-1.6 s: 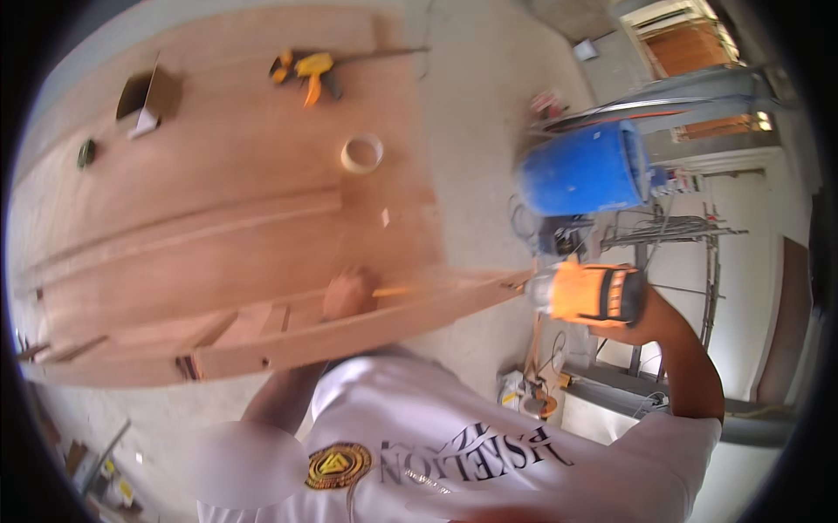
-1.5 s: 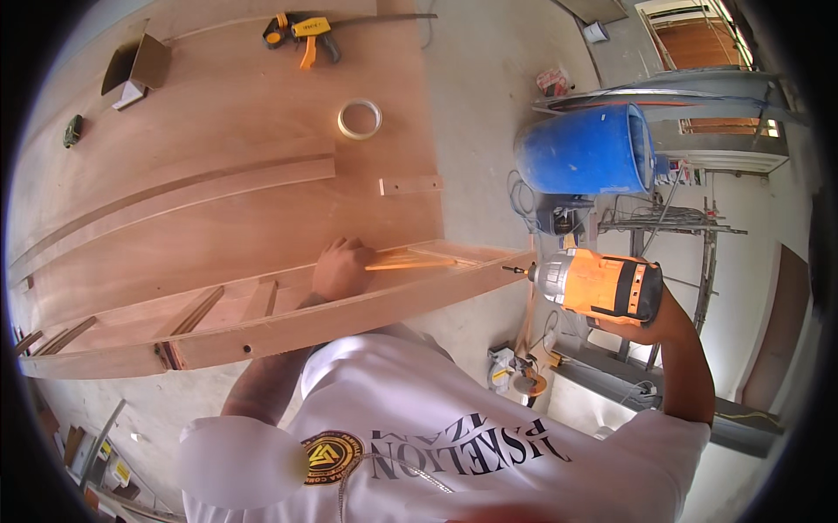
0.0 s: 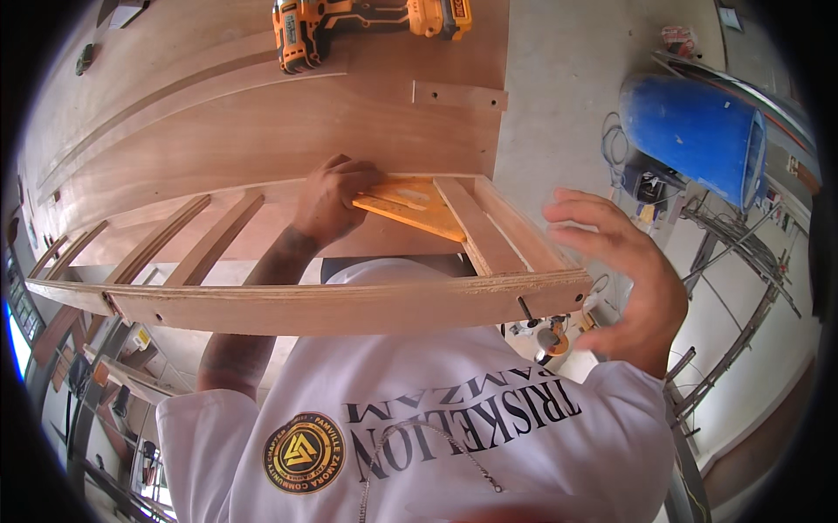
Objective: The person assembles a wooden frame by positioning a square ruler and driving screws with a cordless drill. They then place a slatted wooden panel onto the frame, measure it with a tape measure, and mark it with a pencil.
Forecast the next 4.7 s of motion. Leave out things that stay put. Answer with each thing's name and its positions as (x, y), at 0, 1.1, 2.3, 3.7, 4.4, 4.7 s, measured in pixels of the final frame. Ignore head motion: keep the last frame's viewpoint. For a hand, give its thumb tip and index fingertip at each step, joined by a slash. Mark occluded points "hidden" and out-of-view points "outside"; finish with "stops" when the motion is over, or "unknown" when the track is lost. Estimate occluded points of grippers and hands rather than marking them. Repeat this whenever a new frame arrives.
ladder-like wooden frame: (262, 261) (257, 249) (165, 246) (244, 245) stops
orange triangular square ruler: (416, 207) (404, 200) (410, 173) (419, 195) (410, 194) (410, 195)
right hand: (580, 326)/(554, 238) (506, 315)/(501, 263) (490, 279)/(500, 238) (505, 301)/(507, 259) (526, 326)/(512, 240) (500, 310)/(504, 266)

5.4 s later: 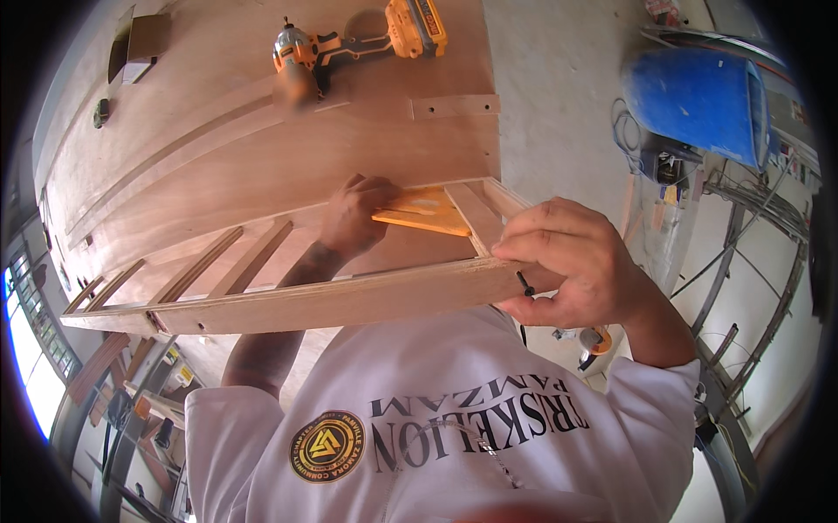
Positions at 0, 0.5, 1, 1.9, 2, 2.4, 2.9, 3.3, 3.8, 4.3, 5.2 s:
orange cordless drill: (344, 48) (344, 48) (344, 48) (318, 58) (318, 60) (656, 42) (668, 399) (663, 388) (649, 408) (672, 401) (646, 407)
right hand: (511, 295)/(505, 252) (511, 290)/(509, 257) (509, 292)/(514, 254) (367, 67)/(332, 39) (361, 66)/(327, 29) (616, 121)/(617, 81) (658, 398)/(671, 358) (626, 396)/(636, 350) (627, 399)/(635, 348) (638, 410)/(658, 339) (639, 377)/(640, 314)

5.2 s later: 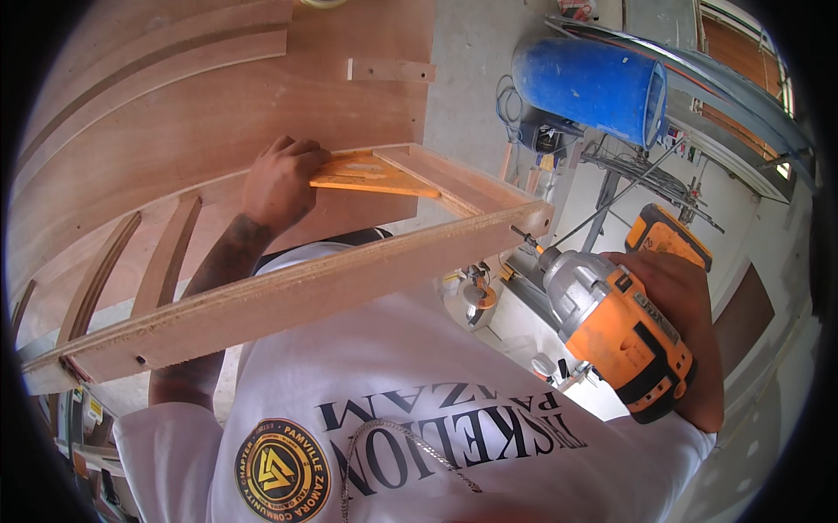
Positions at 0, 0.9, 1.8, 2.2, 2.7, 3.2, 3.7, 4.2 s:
orange cordless drill: (621, 327) (618, 318) (611, 311) (608, 312) (635, 260) (596, 169) outside (342, 43)
ladder-like wooden frame: (190, 275) (192, 282) (189, 282) (189, 273) (128, 249) (117, 250) (121, 353) (161, 406)
orange triangular square ruler: (371, 175) (370, 176) (371, 176) (371, 176) (314, 112) (206, 51) stops
left hand: (308, 173)/(326, 156) (310, 172)/(326, 156) (313, 171)/(325, 156) (312, 172)/(323, 158) (267, 137)/(276, 114) (299, 188)/(279, 149) (308, 321)/(272, 294) (225, 416)/(185, 423)
right hand: (610, 306)/(608, 258) (607, 293)/(597, 245) (607, 279)/(595, 240) (611, 286)/(597, 242) (615, 267)/(634, 228) (589, 179)/(601, 163) (354, 9)/outside (497, 207)/(481, 150)

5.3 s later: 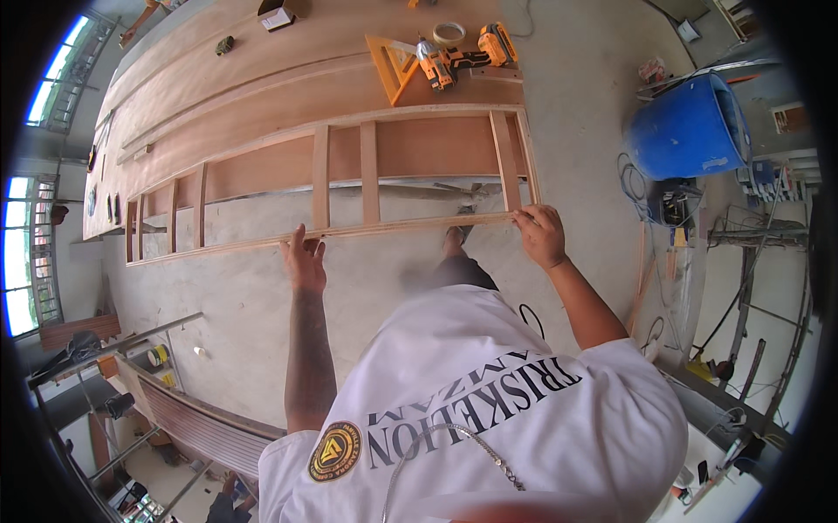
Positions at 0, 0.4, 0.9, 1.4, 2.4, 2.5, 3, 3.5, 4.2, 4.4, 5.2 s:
orange cordless drill: (461, 59) (461, 59) (461, 59) (461, 59) (461, 59) (461, 59) (472, 35) (143, 156) (111, 228) (101, 220) (129, 132)
ladder-like wooden frame: (314, 179) (315, 176) (311, 174) (299, 171) (300, 182) (298, 184) (279, 160) (279, 160) (278, 172) (272, 181) (271, 165)
left hand: (298, 228)/(294, 230) (302, 225)/(298, 223) (280, 229)/(286, 227) (263, 229)/(270, 227) (269, 232)/(280, 233) (279, 230)/(291, 233) (246, 243)/(248, 244) (173, 218)/(144, 190) (122, 236)/(112, 224) (107, 230)/(104, 219) (132, 141)/(136, 123)
right hand: (518, 222)/(515, 213) (513, 214)/(516, 198) (514, 201)/(514, 180) (404, 113)/(408, 96) (388, 34)/(401, 12) (416, 49)/(434, 29) (454, 7)/(473, 6) (159, 103)/(166, 102) (229, 161)/(240, 144) (218, 167)/(236, 149) (218, 161)/(233, 142)

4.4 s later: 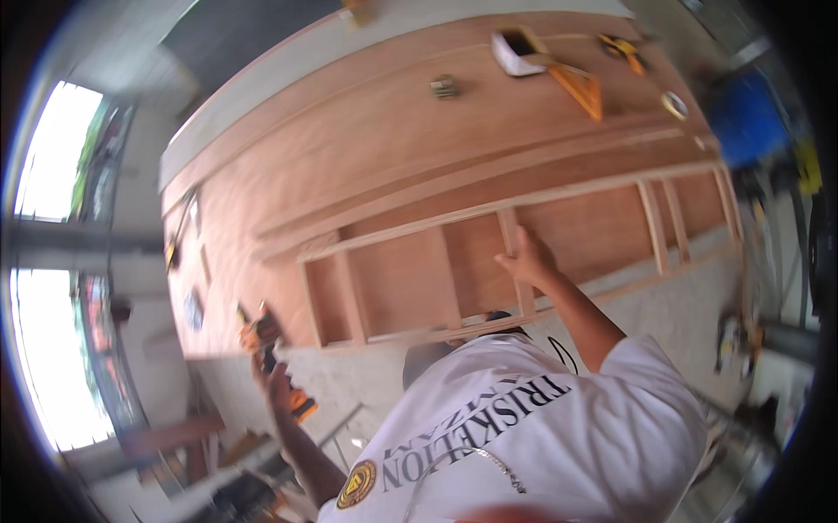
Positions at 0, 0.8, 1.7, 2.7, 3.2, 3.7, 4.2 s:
orange cordless drill: (268, 353) (263, 213) (289, 172) (281, 178) stops
ladder-like wooden frame: (530, 259) (524, 241) (529, 254) (535, 252) (551, 253) (523, 223) (548, 239)
left hand: (282, 365)/(264, 348) (269, 225)/(266, 199) (291, 184)/(290, 155) (386, 346)/(386, 325) (317, 307)/(304, 277) (352, 238)/(356, 219) (380, 250)/(382, 239)
right hand: (502, 256)/(519, 230) (496, 248)/(513, 221) (460, 178)/(478, 176) (589, 284)/(593, 288) (617, 245)/(619, 249) (627, 237)/(663, 243) (605, 281)/(605, 288)

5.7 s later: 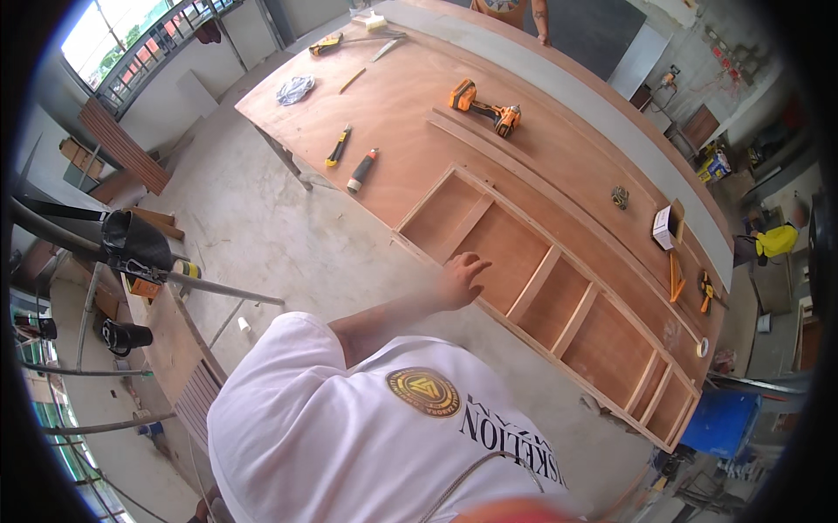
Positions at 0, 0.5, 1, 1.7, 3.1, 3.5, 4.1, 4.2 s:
ladder-like wooden frame: (557, 298) (554, 295) (549, 293) (502, 287) (532, 301) (555, 340) (572, 395) (572, 395)
yellow and black utility knife: (338, 146) (338, 146) (349, 135) (391, 67) (393, 72) (393, 72) hidden hidden
red and black utility knife: (363, 170) (363, 170) (370, 160) (397, 83) (390, 85) (390, 85) hidden hidden
left hand: (480, 287)/(489, 263) (365, 261)/(365, 246) (375, 177)/(359, 155) (398, 93)/(398, 81) (398, 232)/(431, 211) (466, 313)/(503, 306) (506, 431)/(520, 436) (496, 445)/(510, 452)
right hand: (498, 415)/(493, 418) (557, 350)/(543, 350) (546, 342)/(536, 349) (498, 332)/(495, 340) (348, 396)/(350, 399) (378, 414)/(383, 418) (332, 488)/(334, 496) (311, 501)/(310, 507)

